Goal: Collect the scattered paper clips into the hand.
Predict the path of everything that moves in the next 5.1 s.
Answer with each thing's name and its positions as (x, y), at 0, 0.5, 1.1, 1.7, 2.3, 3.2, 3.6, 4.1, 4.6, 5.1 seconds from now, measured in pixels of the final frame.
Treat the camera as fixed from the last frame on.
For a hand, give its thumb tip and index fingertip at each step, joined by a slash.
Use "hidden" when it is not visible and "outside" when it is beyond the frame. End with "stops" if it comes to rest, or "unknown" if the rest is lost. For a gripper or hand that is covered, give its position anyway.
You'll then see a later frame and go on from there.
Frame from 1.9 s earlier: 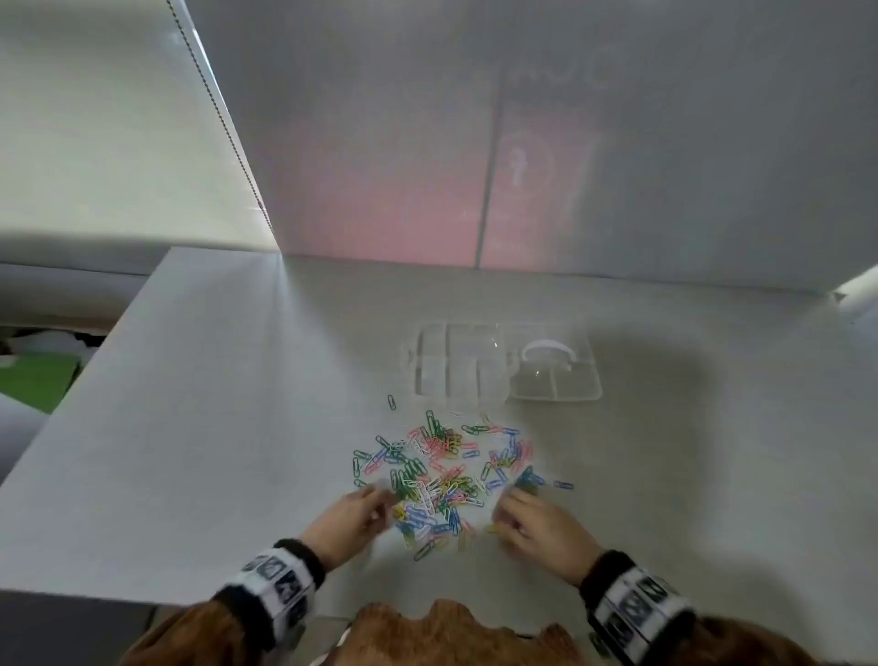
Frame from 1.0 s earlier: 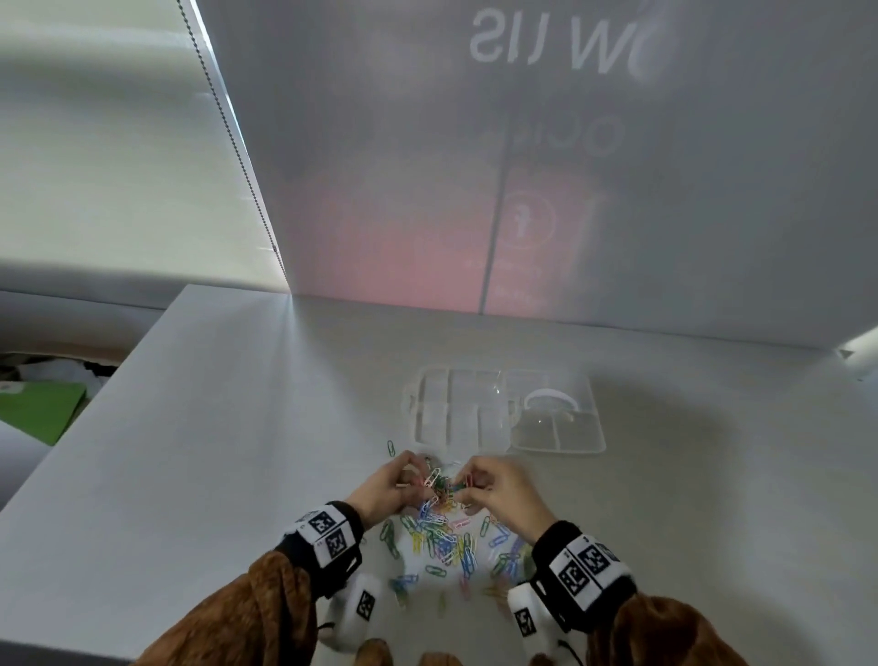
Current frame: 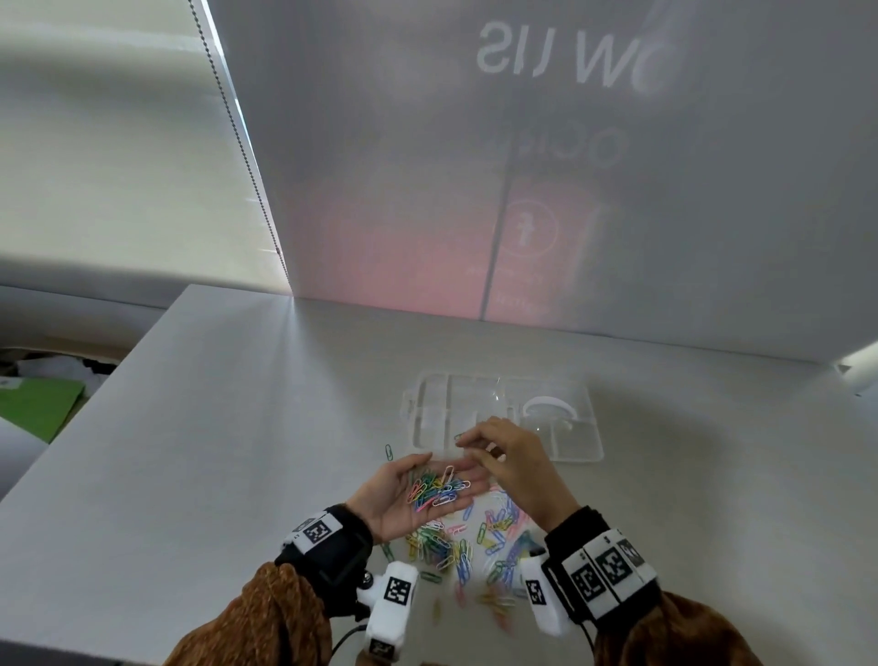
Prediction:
handful of mixed paper clips: (438, 488) (440, 499) (443, 501) (438, 506) (425, 494) (431, 490) (430, 489) (425, 487) (414, 495) (411, 490)
few green paper clips: hidden hidden hidden (444, 482) (461, 440) stops
left hand: (446, 460)/(476, 473) (420, 428)/(479, 466) (428, 432)/(483, 473) (439, 452)/(475, 466) (418, 440)/(461, 472) (443, 452)/(473, 467) (446, 450)/(476, 469) (440, 471)/(463, 467) (426, 481)/(450, 471) (422, 471)/(446, 468)
right hand: (468, 452)/(456, 445) (441, 480)/(426, 464) (450, 468)/(450, 465) (434, 473)/(430, 469) (466, 418)/(456, 417) (434, 463)/(440, 465) (441, 467)/(445, 464) (476, 410)/(479, 414) (478, 406)/(475, 417) (435, 483)/(431, 473)

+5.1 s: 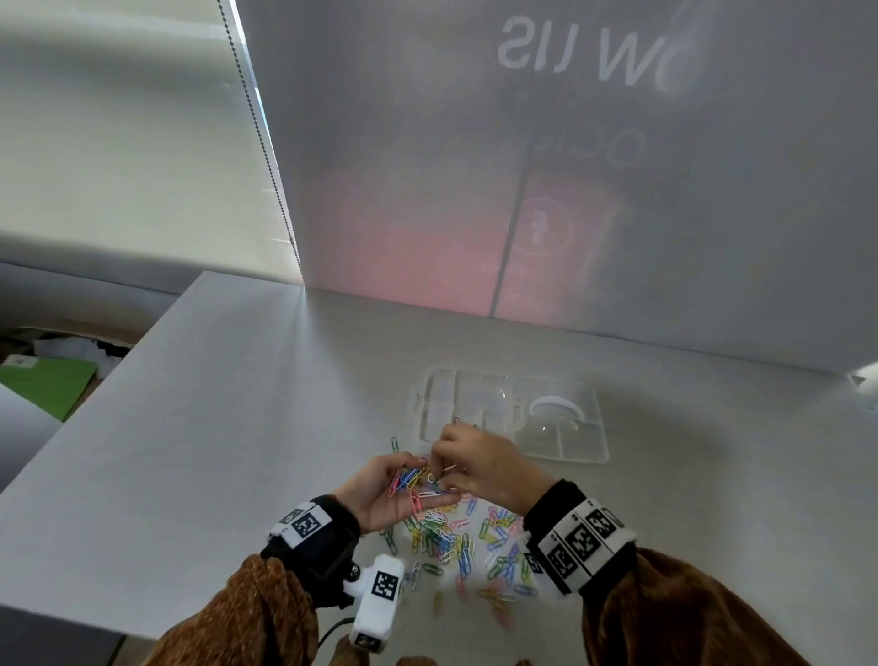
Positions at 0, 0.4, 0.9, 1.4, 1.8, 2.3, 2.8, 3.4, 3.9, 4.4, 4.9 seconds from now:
handful of mixed paper clips: (417, 482) (424, 481) (417, 482) (416, 485) (416, 482) (415, 479) (413, 476) (410, 482) (413, 489) (389, 486) (419, 480)
white paper clips: hidden (446, 474) (440, 472) (452, 466) (462, 461) (449, 466) (461, 448) (428, 463) (441, 438) hidden hidden
left hand: (428, 464)/(452, 462) (434, 470)/(461, 471) (433, 470)/(455, 465) (437, 478)/(458, 469) (438, 472)/(459, 463) (438, 463)/(455, 453) (431, 458)/(457, 455) (426, 457)/(442, 459) (426, 470)/(454, 471) (397, 447)/(433, 470) (394, 425)/(449, 454)
right hand: (441, 477)/(438, 467) (447, 437)/(447, 434) (449, 418)/(447, 418) (441, 471)/(447, 468) (458, 449)/(447, 446) (430, 473)/(435, 469) (448, 452)/(450, 458) (419, 470)/(416, 463) (422, 443)/(427, 445) (437, 413)/(437, 411) (411, 451)/(424, 448)

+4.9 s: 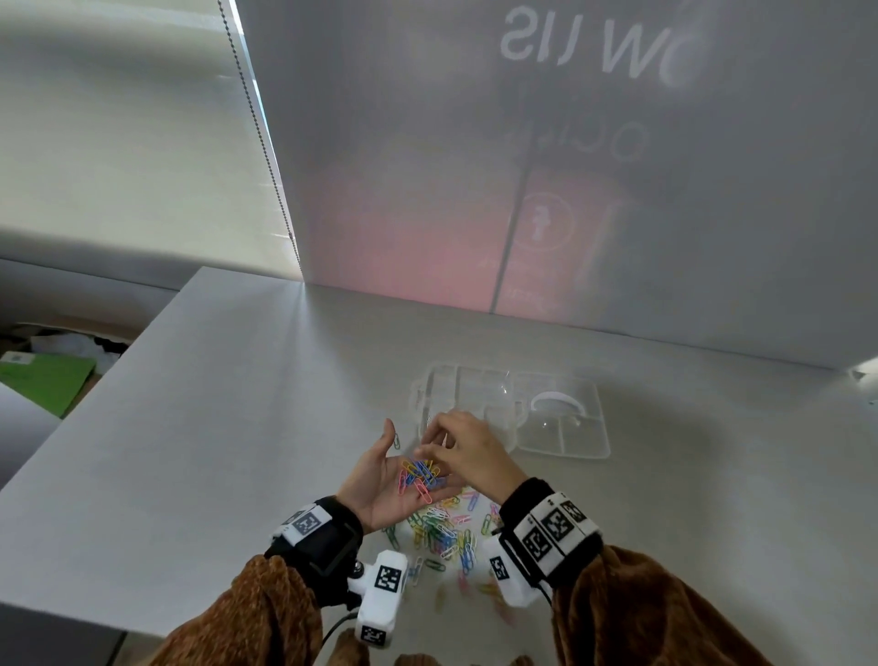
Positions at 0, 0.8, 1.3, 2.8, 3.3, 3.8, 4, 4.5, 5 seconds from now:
handful of mixed paper clips: (421, 477) (413, 478) (416, 481) (420, 485) (424, 480) (415, 483) (404, 497) (378, 481) (403, 474)
bunch of blue paper clips: hidden (467, 453) hidden (500, 410) (496, 429) stops
yellow paper clips: hidden hidden hidden (427, 476) (432, 467) (427, 475) (428, 458) (431, 421) (433, 389)
left hand: (396, 422)/(451, 451) (442, 469)/(460, 453) (440, 465)/(457, 453) (426, 443)/(464, 471) (412, 423)/(466, 456) (402, 420)/(460, 457) (405, 438)/(447, 473) (364, 428)/(414, 452) (383, 418)/(442, 442)
right hand: (413, 448)/(426, 444) (444, 460)/(441, 451) (438, 468)/(439, 469) (504, 414)/(500, 416) (432, 469)/(421, 448) (418, 481)/(420, 469) (424, 453)/(426, 450) (442, 378)/(439, 381) (404, 473)/(402, 452)

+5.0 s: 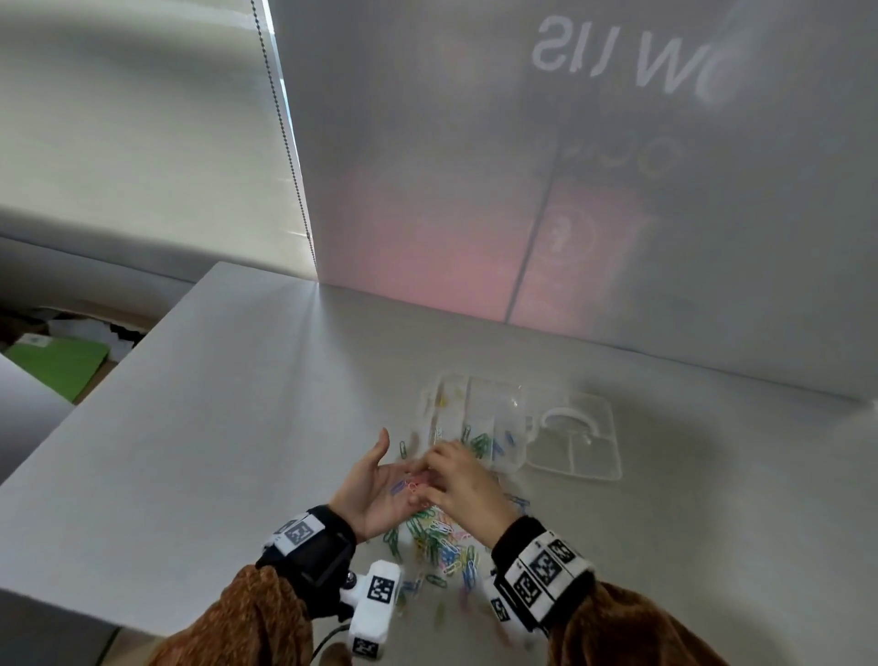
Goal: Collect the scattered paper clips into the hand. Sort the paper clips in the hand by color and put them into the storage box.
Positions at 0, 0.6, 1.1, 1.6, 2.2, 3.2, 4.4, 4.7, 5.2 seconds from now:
pile of colored paper clips: (443, 545) (443, 545) (443, 545) (443, 545) (463, 541) stops
handful of mixed paper clips: (409, 486) (394, 505) hidden hidden hidden hidden hidden hidden hidden
left hand: (392, 427)/(450, 456) (409, 455)/(445, 495) (423, 481)/(420, 493) (509, 423)/(517, 435) (492, 403)/(504, 417) (490, 449)/(504, 458) (473, 436)/(499, 453) (473, 439)/(495, 453) (465, 435)/(495, 459)
right hand: (410, 486)/(409, 463) (462, 449)/(462, 448) (510, 400)/(505, 398) (555, 588)/(569, 555) (472, 553)/(496, 495) (466, 473)/(455, 462) (491, 444)/(482, 441) (499, 430)/(484, 422) (462, 469)/(465, 465)

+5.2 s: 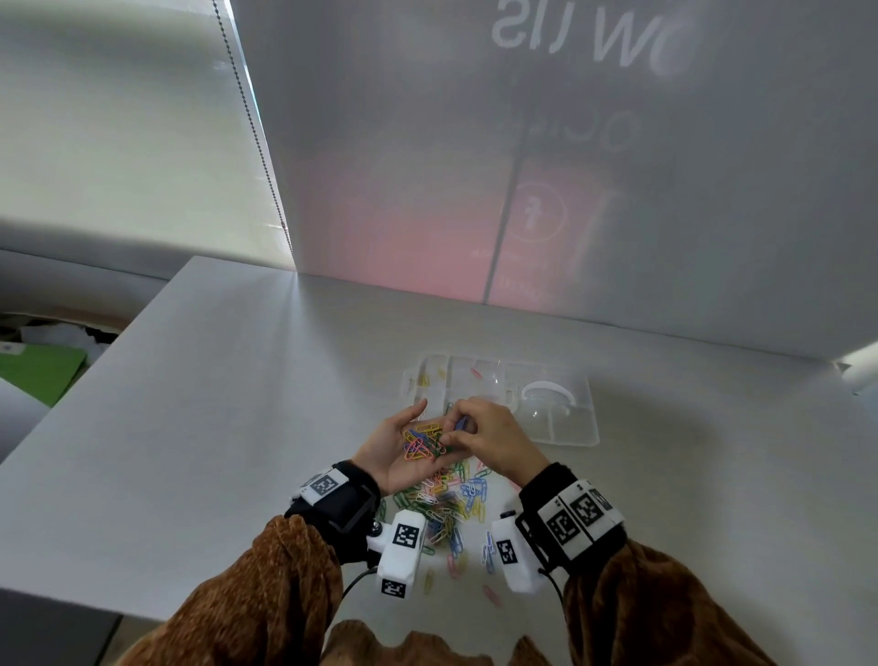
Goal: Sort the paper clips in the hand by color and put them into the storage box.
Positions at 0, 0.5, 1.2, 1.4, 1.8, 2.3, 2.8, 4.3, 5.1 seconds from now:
left hand: (444, 405)/(474, 427) (442, 405)/(476, 431) (439, 402)/(476, 425) (457, 421)/(479, 431) (425, 391)/(479, 432) (419, 382)/(475, 404) (419, 386)/(470, 414) (413, 387)/(467, 427) (428, 389)/(479, 426)
right hand: (442, 437)/(445, 433) (447, 437)/(449, 434) (450, 447)/(452, 435) (451, 439)/(464, 429) (461, 416)/(474, 418) (421, 435)/(426, 430) (425, 443)/(431, 434) (467, 413)/(462, 411) (455, 411)/(454, 414)

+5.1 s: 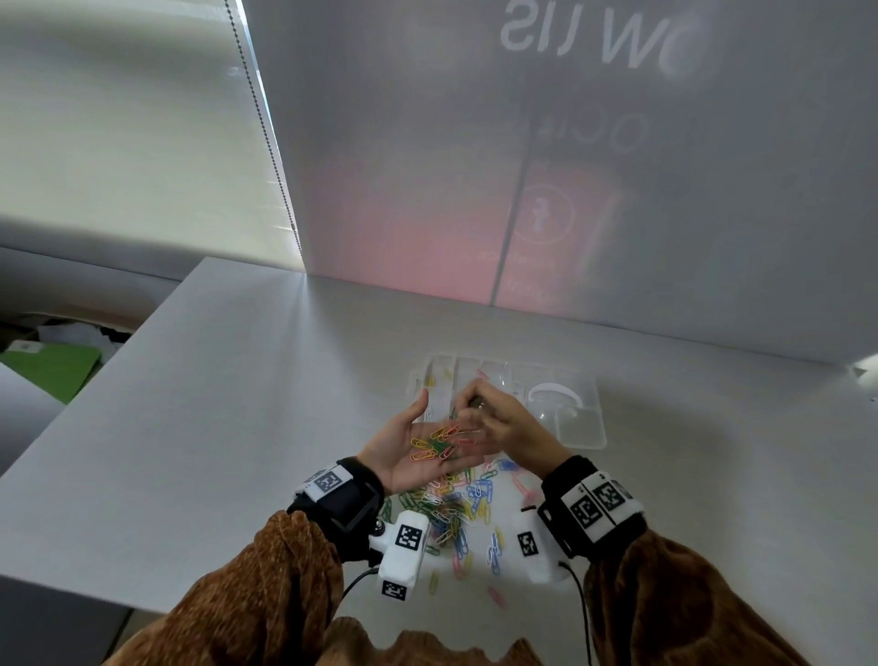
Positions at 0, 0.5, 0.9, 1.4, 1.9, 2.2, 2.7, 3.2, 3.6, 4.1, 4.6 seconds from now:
handful of mixed paper clips: (436, 445) (432, 442) (436, 443) (432, 450) (431, 447) (430, 449) (401, 456) (415, 448) (412, 454) (409, 449) (394, 448)
bunch of green paper clips: (439, 446) (443, 441) (451, 441) (448, 446) (467, 408) (481, 411) (468, 421) hidden hidden hidden hidden
left hand: (434, 389)/(484, 427) (431, 386)/(476, 429) (425, 381)/(482, 423) (426, 388)/(482, 432) (430, 391)/(483, 435) (433, 395)/(484, 433) (391, 402)/(447, 432) (408, 392)/(465, 428) (409, 395)/(467, 431) (415, 404)/(452, 429) (393, 400)/(436, 431)
right hand: (461, 411)/(460, 414) (447, 448)/(453, 438) (449, 453)/(456, 431) (446, 449)/(454, 441) (468, 408)/(468, 410) (482, 404)/(477, 407) (475, 408)/(475, 409) (443, 418)/(439, 418) (441, 439)/(439, 439) (438, 433)/(430, 422) (438, 392)/(439, 398)

